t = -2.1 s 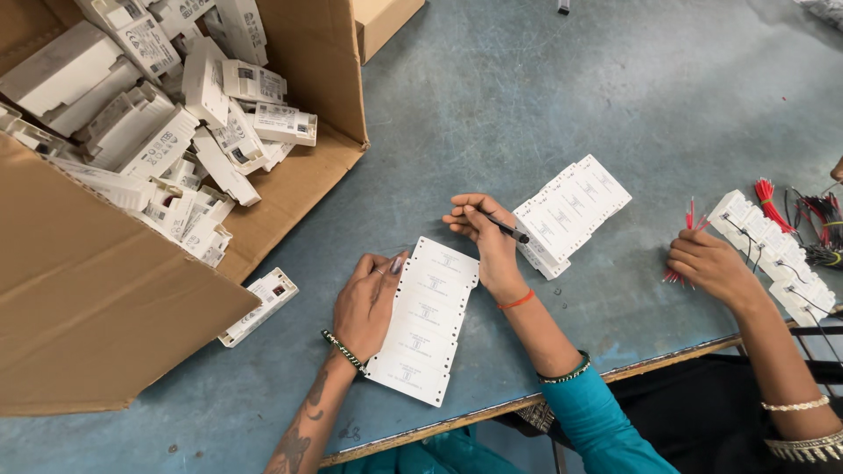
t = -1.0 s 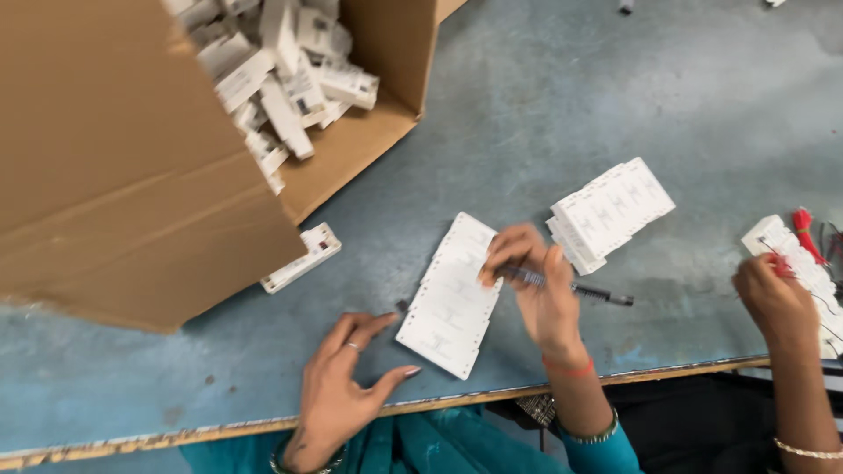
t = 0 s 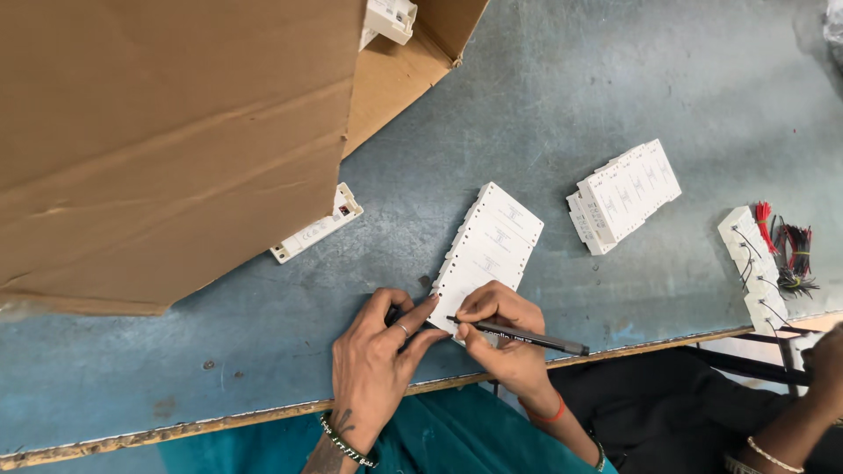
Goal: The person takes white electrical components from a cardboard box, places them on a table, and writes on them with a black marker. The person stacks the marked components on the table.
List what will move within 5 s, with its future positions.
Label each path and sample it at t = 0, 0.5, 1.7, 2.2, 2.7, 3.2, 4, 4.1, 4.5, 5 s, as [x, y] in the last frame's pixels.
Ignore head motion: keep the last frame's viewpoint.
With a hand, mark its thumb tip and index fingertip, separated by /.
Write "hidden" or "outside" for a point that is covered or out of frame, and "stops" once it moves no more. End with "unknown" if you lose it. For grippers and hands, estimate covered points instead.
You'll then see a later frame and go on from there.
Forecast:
black marker: [519, 336] [517, 337] [515, 339] [513, 336] [514, 333] [515, 333] [552, 316] [552, 303] [525, 291] [520, 293]
left hand: [440, 335]/[433, 299] [437, 330]/[434, 304] [433, 330]/[435, 302] [433, 329]/[433, 303] [435, 329]/[435, 302] [435, 329]/[435, 303] [430, 317]/[432, 281] [428, 294]/[431, 269] [448, 270]/[436, 273] [449, 267]/[434, 272]
right hand: [462, 327]/[465, 322] [456, 326]/[469, 328] [454, 326]/[475, 330] [456, 323]/[474, 327] [458, 321]/[475, 325] [460, 318]/[475, 322] [496, 298]/[501, 301] [496, 289]/[502, 290] [468, 284]/[476, 285] [465, 287]/[474, 287]

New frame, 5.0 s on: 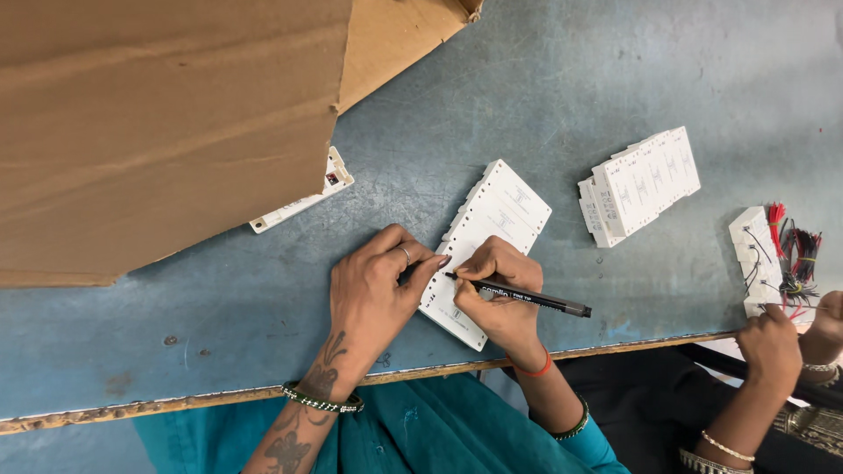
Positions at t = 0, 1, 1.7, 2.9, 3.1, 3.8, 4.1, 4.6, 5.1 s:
black marker: [519, 294] [523, 293] [524, 294] [549, 259] [542, 263] stops
left hand: [445, 259]/[429, 262] [445, 260]/[429, 263] [444, 259]/[429, 263] [467, 227]/[453, 231] stops
right hand: [460, 281]/[470, 282] [464, 275]/[478, 281] [466, 272]/[477, 278] [491, 244]/[497, 248] [487, 250]/[493, 251] [484, 249]/[491, 250] [485, 248]/[493, 249] stops

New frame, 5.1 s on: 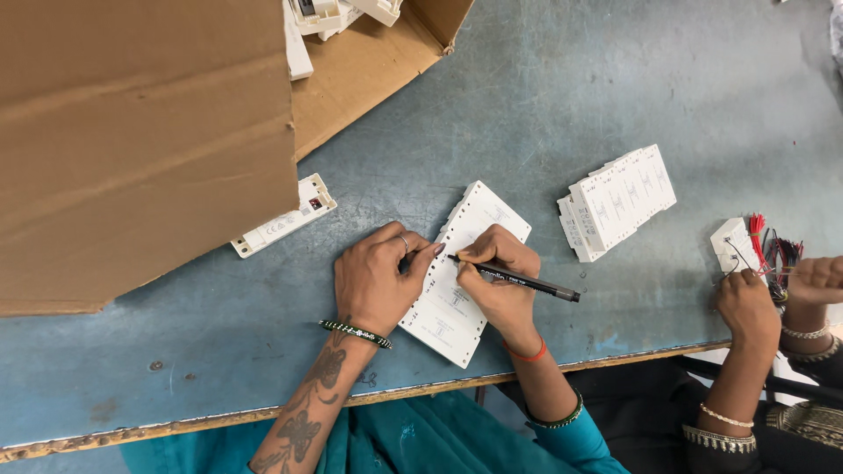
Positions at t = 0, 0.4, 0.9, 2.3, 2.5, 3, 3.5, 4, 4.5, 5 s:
black marker: [514, 276] [516, 277] [517, 276] [518, 249] [519, 249] [517, 251] [541, 224] [524, 233] stops
left hand: [439, 246]/[427, 255] [439, 246]/[426, 256] [440, 246]/[428, 254] [454, 210]/[447, 211] stops
right hand: [462, 261]/[471, 264] [465, 262]/[475, 266] [467, 260]/[476, 264] [469, 246]/[479, 246] [468, 245]/[479, 247] [468, 247]/[478, 248] [488, 227]/[497, 228] [476, 228]/[484, 229] stops

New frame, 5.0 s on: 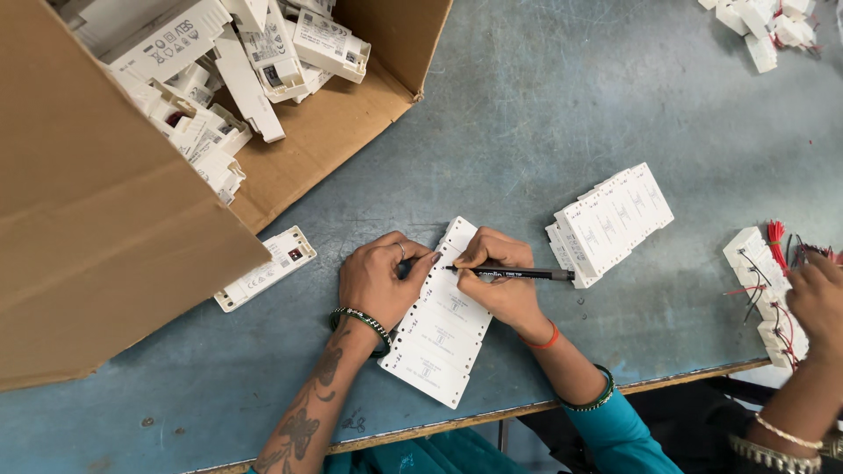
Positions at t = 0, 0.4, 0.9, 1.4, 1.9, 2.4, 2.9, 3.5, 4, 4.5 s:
black marker: [510, 271] [512, 269] [512, 269] [512, 267] [547, 246] [518, 250] stops
left hand: [434, 257]/[427, 259] [433, 258]/[426, 260] [433, 256]/[427, 259] [433, 257]/[428, 259] [439, 238]/[431, 240] [446, 232]/[439, 233] stops
right hand: [464, 270]/[470, 270] [465, 267]/[471, 267] [466, 266]/[471, 267] [466, 264]/[473, 264] [496, 239]/[499, 242] [473, 247]/[475, 246] [468, 247]/[473, 246] [470, 244]/[474, 245] stops

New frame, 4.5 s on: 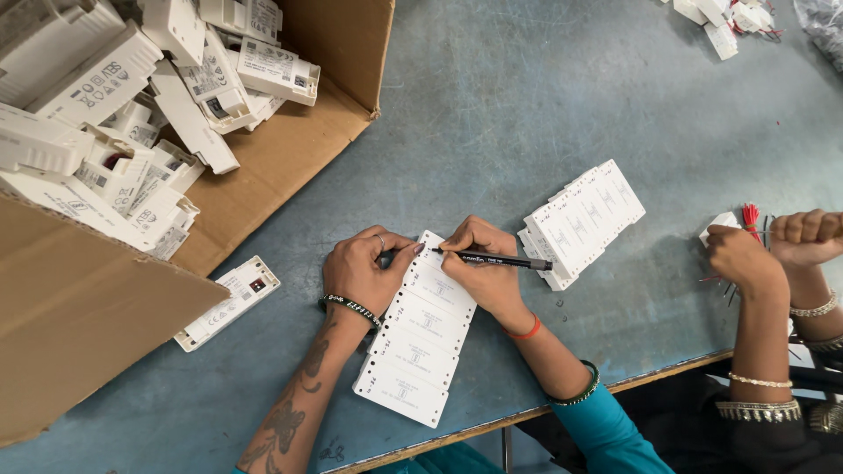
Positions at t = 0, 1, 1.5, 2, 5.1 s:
black marker: [491, 258] [510, 256] [507, 272] [531, 289] [528, 374]
row of five white components: [419, 329] [419, 334] [438, 333] [430, 323] [663, 234]
white electrical component: [228, 303] [228, 303] [228, 303] [228, 303] [450, 329]
left hand: [418, 247]/[409, 252] [410, 247]/[403, 245] [378, 428]/[362, 394] [435, 400]/[392, 340] [478, 350]/[462, 295]
right hand: [447, 254]/[449, 254] [462, 249]/[463, 251] [493, 254]/[473, 237] [520, 273]/[503, 254] [509, 348]/[512, 322]

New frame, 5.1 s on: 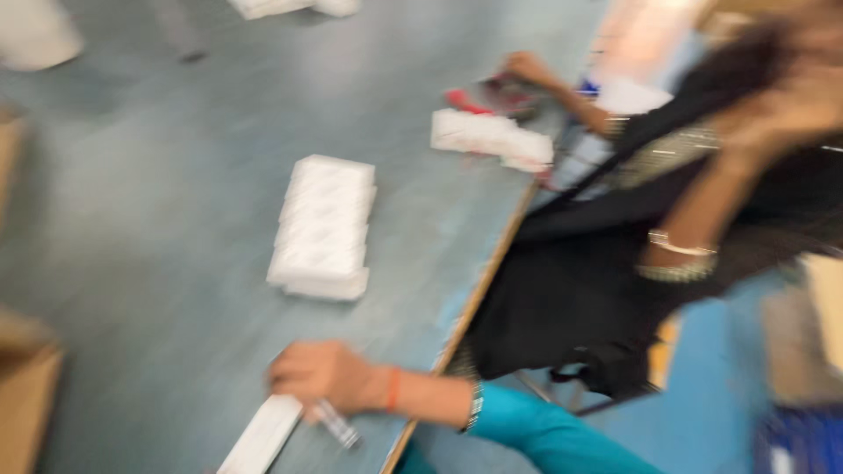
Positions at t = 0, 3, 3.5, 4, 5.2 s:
black marker: [329, 419] [309, 402] [311, 406] [325, 412] [263, 411]
white electrical component: [259, 440] hidden hidden [262, 447] outside
right hand: [289, 421]/[280, 396] [284, 396]/[283, 394] [285, 398]/[282, 396] [297, 405]/[285, 396] [227, 394]/[169, 410]

